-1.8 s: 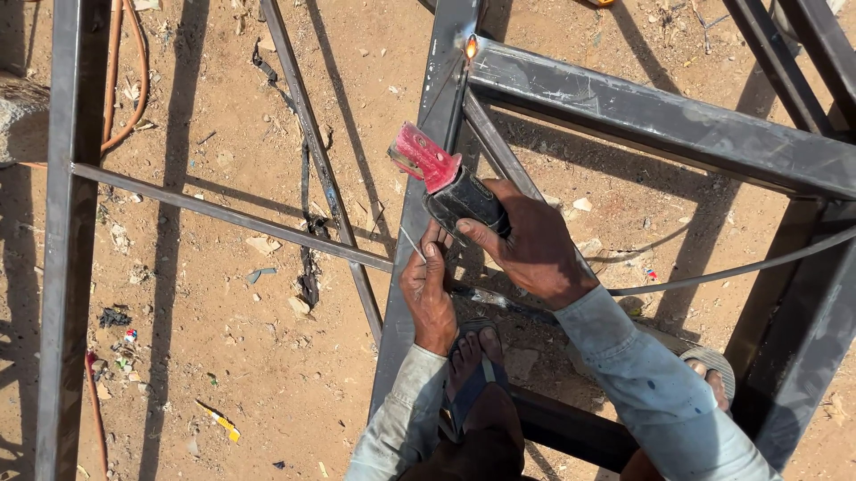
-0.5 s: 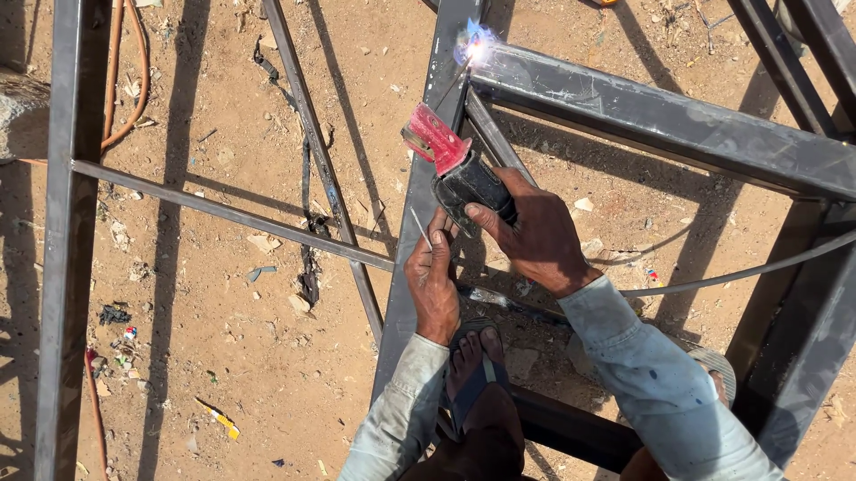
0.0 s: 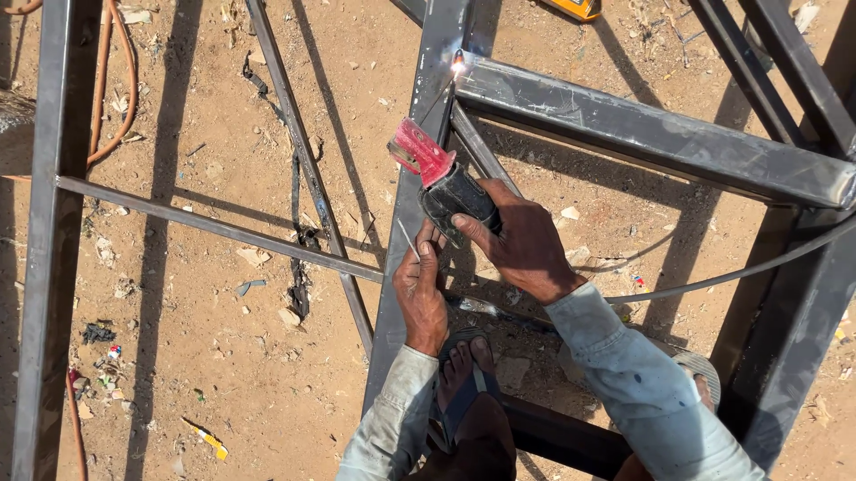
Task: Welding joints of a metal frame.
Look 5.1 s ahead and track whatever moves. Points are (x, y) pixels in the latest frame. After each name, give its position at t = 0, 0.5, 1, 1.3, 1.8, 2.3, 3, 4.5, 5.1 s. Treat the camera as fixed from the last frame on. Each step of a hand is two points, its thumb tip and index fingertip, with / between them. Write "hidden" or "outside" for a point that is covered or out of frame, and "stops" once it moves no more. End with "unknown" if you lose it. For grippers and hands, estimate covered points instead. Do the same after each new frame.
red and black electrode holder: (445, 186) (368, 301) (427, 228) (435, 223) (438, 215) stops
thin spare welding rod: (408, 239) (338, 356) (392, 279) (400, 275) (403, 270) (401, 270) (403, 264) stops
left hand: (423, 246)/(427, 222) (351, 352)/(362, 328) (408, 287)/(415, 253) (415, 282)/(422, 249) (418, 276)/(425, 246) stops
right hand: (451, 224)/(467, 193) (384, 334)/(399, 302) (440, 265)/(459, 224) (447, 258)/(467, 222) stops

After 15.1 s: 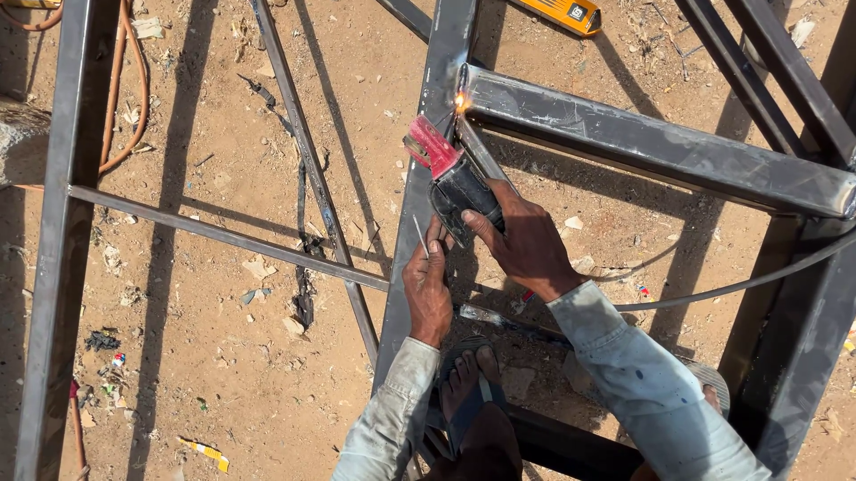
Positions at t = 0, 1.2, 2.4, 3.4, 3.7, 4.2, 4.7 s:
red and black electrode holder: (453, 176) (503, 190) (501, 183) (533, 224) (516, 213) (512, 209) (521, 205)
thin spare welding rod: (421, 237) (442, 255) (439, 251) (483, 273) (467, 278) (466, 275) (479, 271)
left hand: (435, 243)/(436, 218) (450, 252)/(452, 222) (449, 252)/(452, 220) (489, 271)/(491, 235) (475, 275)/(472, 245) (475, 270)/(473, 241) (485, 270)/(485, 239)
right hand: (465, 216)/(482, 183) (526, 199)/(484, 218) (521, 194)/(481, 217) (559, 238)/(520, 253) (526, 237)/(508, 237) (532, 218)/(502, 242) (541, 209)/(508, 235)

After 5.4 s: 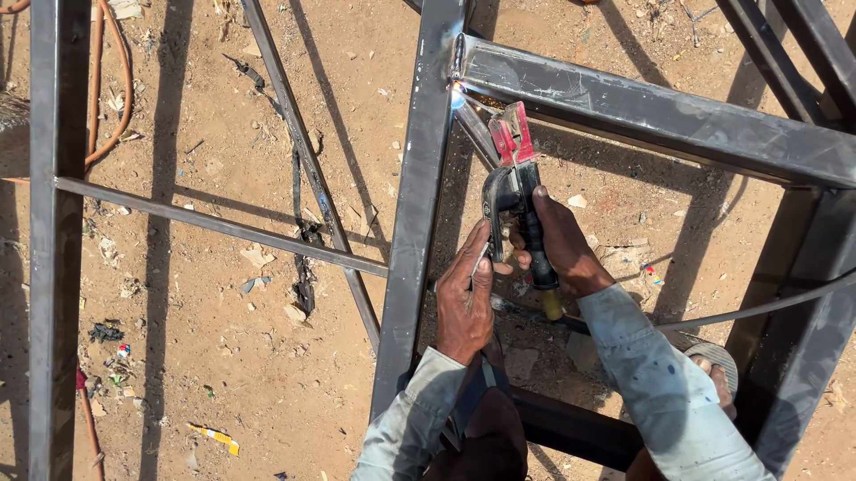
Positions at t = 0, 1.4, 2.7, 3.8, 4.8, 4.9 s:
right hand: (543, 186)/(509, 216) (539, 185)/(508, 214) (535, 187)/(502, 216) (533, 188)/(502, 215) (528, 196)/(500, 212) (523, 196)/(498, 219)

